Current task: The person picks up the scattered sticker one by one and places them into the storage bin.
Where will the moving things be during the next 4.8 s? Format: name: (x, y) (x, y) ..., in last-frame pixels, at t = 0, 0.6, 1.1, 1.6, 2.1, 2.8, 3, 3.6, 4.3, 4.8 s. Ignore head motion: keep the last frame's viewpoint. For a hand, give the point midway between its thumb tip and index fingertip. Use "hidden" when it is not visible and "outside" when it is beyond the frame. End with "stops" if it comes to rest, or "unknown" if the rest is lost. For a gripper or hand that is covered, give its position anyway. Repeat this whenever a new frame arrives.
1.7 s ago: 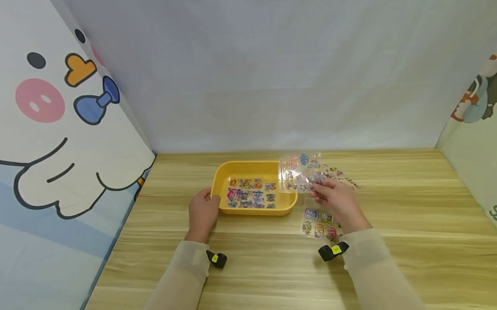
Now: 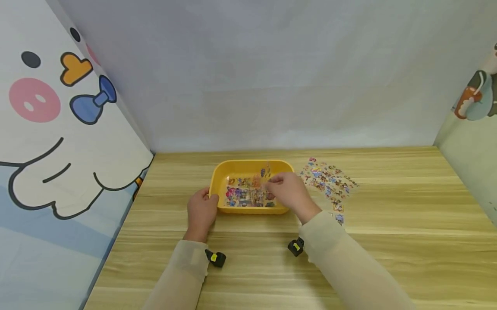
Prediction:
clear sticker sheet with pink and blue figures: (253, 185) (244, 192) stops
right hand: (263, 182) (278, 175) (297, 175) (319, 174) (332, 176) (338, 187) (340, 190) (343, 190) (342, 186) (341, 185)

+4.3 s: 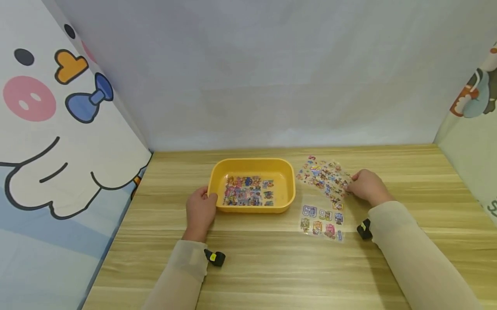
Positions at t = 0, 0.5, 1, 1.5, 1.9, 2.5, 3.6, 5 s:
clear sticker sheet with small brown figures: (331, 180) (330, 177) (325, 179) (321, 179) (320, 173) (309, 170) (267, 164) (243, 190)
right hand: (341, 184) (340, 182) (335, 179) (334, 181) (333, 177) (323, 173) (283, 165) (270, 175)

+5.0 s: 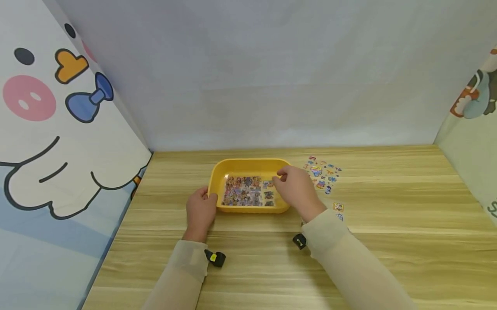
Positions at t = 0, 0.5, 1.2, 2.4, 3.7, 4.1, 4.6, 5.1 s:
right hand: (271, 175) (283, 173) (312, 168) (324, 166) (327, 171) stops

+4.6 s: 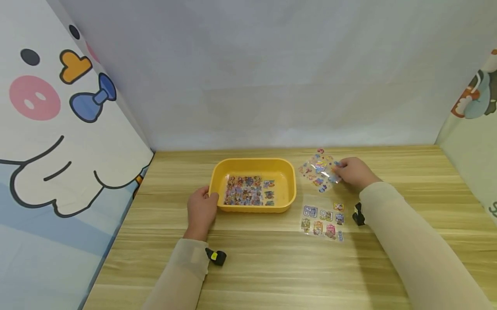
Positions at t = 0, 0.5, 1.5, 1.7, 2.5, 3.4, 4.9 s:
clear sticker sheet with blue and yellow figures: (321, 171) (320, 168) (319, 152) (312, 154) (274, 169) (254, 181) (244, 190)
right hand: (329, 172) (326, 171) (323, 163) (317, 165) (282, 177) (263, 185) (312, 187)

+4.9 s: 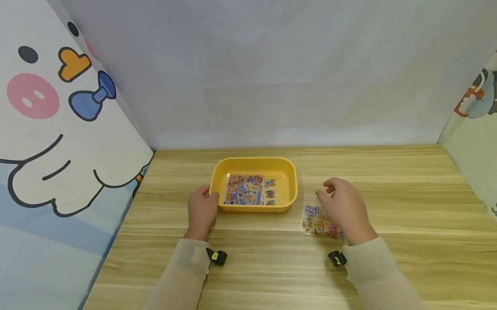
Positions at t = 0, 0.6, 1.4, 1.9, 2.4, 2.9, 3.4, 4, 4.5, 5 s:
clear sticker sheet with large square designs: (321, 218) (321, 218) (324, 218) (325, 216) (325, 216) (325, 215) (324, 212) (324, 209) (326, 201) (305, 186)
right hand: (313, 187) (327, 196) (328, 206) (330, 205) (330, 206) (330, 207) (331, 195) (333, 192) (333, 183) (313, 173)

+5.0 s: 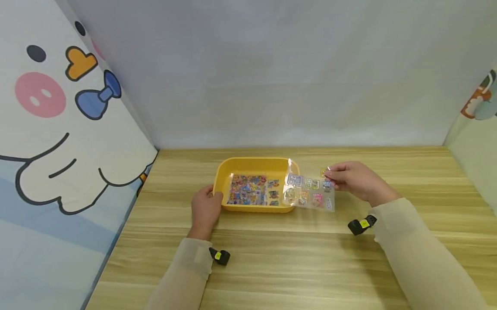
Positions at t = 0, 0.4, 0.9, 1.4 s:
clear sticker sheet with large square designs: (309, 187) (298, 181) (281, 178) (268, 183)
right hand: (317, 174) (305, 168) (289, 164) (277, 168)

